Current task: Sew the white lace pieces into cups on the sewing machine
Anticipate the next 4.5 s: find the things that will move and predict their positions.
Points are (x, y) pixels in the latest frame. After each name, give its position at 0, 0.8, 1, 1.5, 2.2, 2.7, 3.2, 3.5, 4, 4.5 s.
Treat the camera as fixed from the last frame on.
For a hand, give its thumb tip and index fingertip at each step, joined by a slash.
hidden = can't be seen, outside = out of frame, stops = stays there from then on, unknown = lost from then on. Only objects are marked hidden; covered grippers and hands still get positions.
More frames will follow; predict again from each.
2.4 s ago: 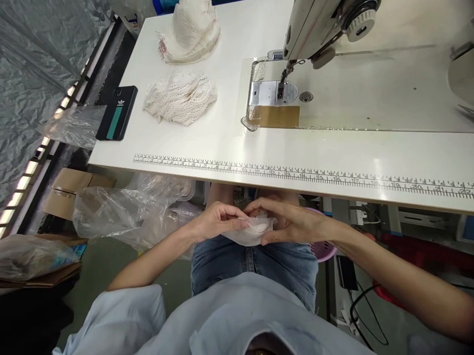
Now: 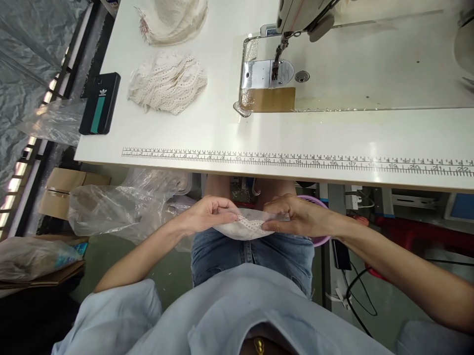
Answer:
white lace cup piece with mesh lining: (247, 225) (249, 228) (252, 223) (236, 193) (252, 220) (244, 228) (246, 225) stops
left hand: (240, 217)/(241, 220) (248, 228)/(252, 225) (244, 226)/(247, 223) (236, 189)/(234, 188) (240, 221)/(239, 223) (244, 224)/(246, 227) (237, 230)/(243, 227) (234, 228)/(244, 226) (242, 230)/(246, 226) (237, 234)/(245, 230)
right hand: (264, 229)/(269, 234) (263, 238)/(261, 231) (266, 223)/(265, 227) (240, 207)/(228, 197) (263, 214)/(257, 221) (254, 230)/(253, 227) (258, 224)/(259, 224) (257, 222)/(260, 222) (253, 224)/(254, 224) (252, 228)/(253, 227)

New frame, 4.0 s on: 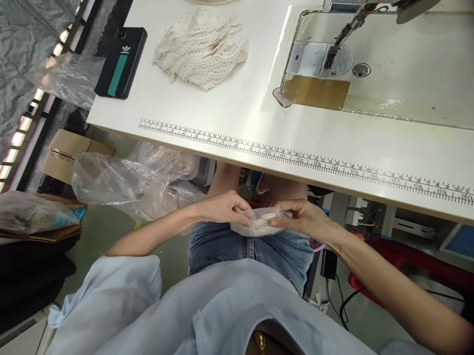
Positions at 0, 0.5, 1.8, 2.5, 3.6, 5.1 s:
left hand: (255, 227)/(257, 223) (249, 229)/(257, 227) (260, 229)/(256, 227) (260, 230)/(257, 230) (263, 230)/(259, 229) (266, 235)/(256, 234)
right hand: (269, 223)/(267, 223) (268, 227)/(266, 225) (268, 232)/(268, 222) (265, 233)/(265, 233) (265, 228)/(263, 233) (271, 233)/(270, 237)

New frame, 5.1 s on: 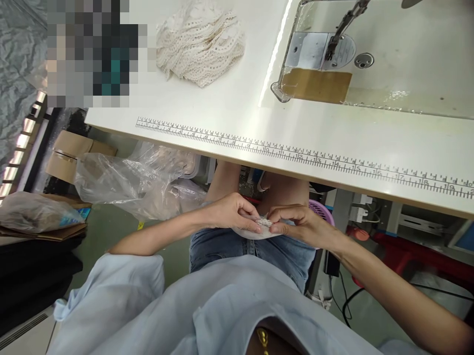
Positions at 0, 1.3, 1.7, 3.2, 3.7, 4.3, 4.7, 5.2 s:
white lace cup piece with mesh lining: (260, 229) (256, 224) (257, 223) (302, 238) (291, 231) (281, 229) (269, 224) (262, 229)
scissors with red and yellow handles: hidden hidden hidden hidden outside outside (419, 198) (322, 243)
left hand: (264, 233)/(255, 232) (264, 228)/(244, 226) (265, 230)/(260, 223) (291, 234)/(265, 219) (292, 232)/(260, 213) (293, 234)/(265, 220) (276, 226)/(259, 217) (263, 231)/(255, 225)
right hand: (270, 231)/(269, 235) (263, 227)/(263, 228) (262, 225)/(263, 228) (391, 261)/(364, 248) outside unknown

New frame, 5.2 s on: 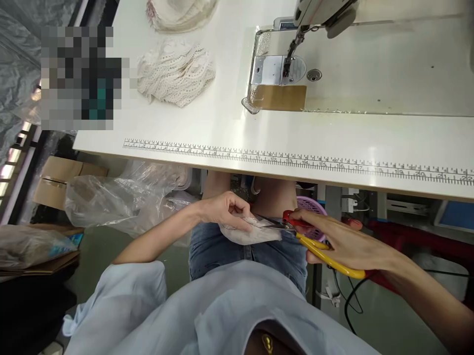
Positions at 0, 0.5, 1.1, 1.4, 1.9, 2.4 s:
scissors with red and yellow handles: (305, 236) (305, 233) (298, 232) (298, 232) (297, 233) (293, 232)
right hand: (297, 252)/(286, 219) (295, 249)/(284, 220) (293, 238)/(290, 234) (292, 242)/(291, 234) (292, 239)/(293, 237) (289, 240)/(287, 232)

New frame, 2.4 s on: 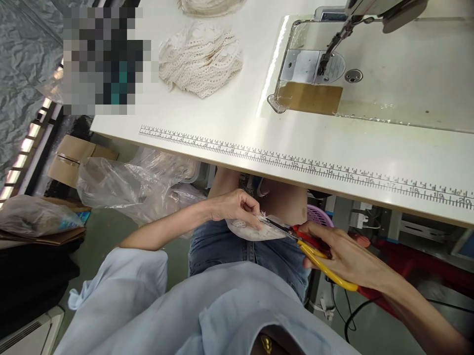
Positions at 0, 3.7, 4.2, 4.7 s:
scissors with red and yellow handles: (305, 244) hidden (316, 243) (318, 245)
left hand: (264, 229)/(254, 224) (271, 238)/(269, 232) (272, 234)/(268, 229) (271, 233)/(270, 227)

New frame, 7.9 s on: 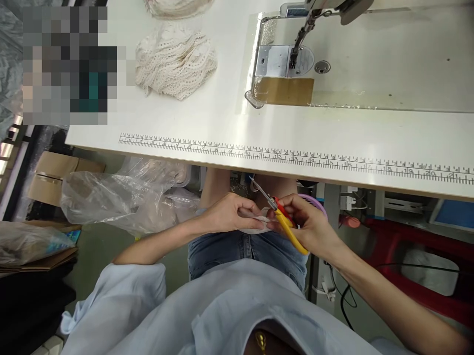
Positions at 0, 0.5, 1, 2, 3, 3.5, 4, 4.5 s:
scissors with red and yellow handles: (280, 212) (283, 211) (284, 213) (288, 216) (309, 238) (331, 217) (365, 186) (422, 133)
right hand: (269, 228)/(276, 211) (269, 228)/(277, 211) (271, 231)/(278, 214) (275, 234)/(282, 216) (306, 244)/(304, 229) unknown

